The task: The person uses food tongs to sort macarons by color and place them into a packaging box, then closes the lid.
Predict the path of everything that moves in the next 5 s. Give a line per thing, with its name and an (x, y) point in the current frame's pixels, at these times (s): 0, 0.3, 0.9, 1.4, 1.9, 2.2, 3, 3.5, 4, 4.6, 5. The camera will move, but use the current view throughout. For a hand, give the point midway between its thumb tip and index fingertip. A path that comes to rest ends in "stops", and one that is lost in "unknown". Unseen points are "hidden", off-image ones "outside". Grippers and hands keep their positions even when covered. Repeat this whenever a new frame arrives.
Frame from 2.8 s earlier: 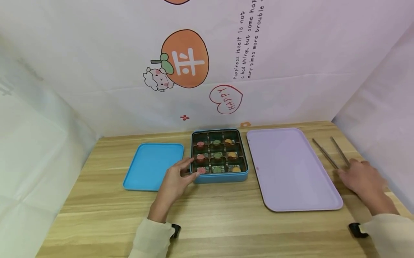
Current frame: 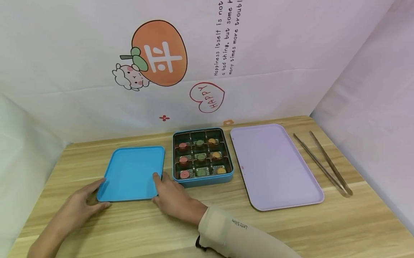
blue square box lid: (133, 173) (132, 174) (131, 173) (131, 174) (130, 173) (127, 173) (125, 169) (125, 169) (125, 169) (132, 171) (134, 175)
left hand: (111, 190) (110, 190) (113, 194) (112, 195) (113, 196) (110, 197) (107, 199) (106, 200) (106, 201) (100, 193) (103, 196)
right hand: (157, 185) (157, 184) (155, 188) (156, 191) (153, 193) (152, 193) (159, 181) (165, 173) (163, 175) (172, 174) (178, 177)

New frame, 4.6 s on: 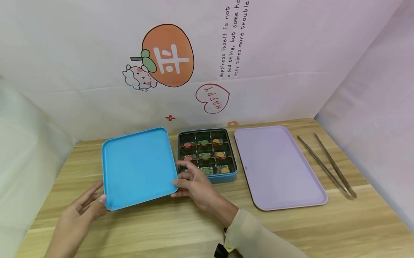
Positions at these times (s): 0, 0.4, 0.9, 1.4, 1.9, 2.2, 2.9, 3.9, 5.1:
blue square box lid: (139, 168) (141, 172) (148, 176) (157, 174) (170, 168) (184, 172) (198, 162) (203, 152) (206, 152)
left hand: (108, 189) (111, 192) (118, 194) (125, 194) (137, 186) (148, 174) (168, 170) (184, 167) (190, 169)
right hand: (177, 171) (183, 175) (191, 180) (205, 176) (217, 164) (222, 160) (234, 158) stops

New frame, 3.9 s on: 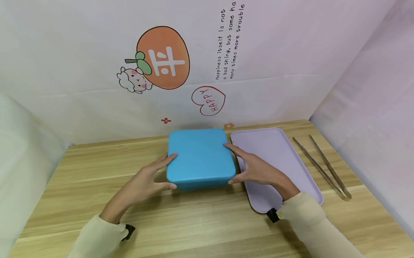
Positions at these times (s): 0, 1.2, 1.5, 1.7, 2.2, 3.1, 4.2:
left hand: (181, 170) (187, 172) (188, 173) (188, 174) (186, 172) (190, 160) unknown
right hand: (230, 162) (231, 161) (230, 164) (230, 165) (229, 166) (222, 153) unknown

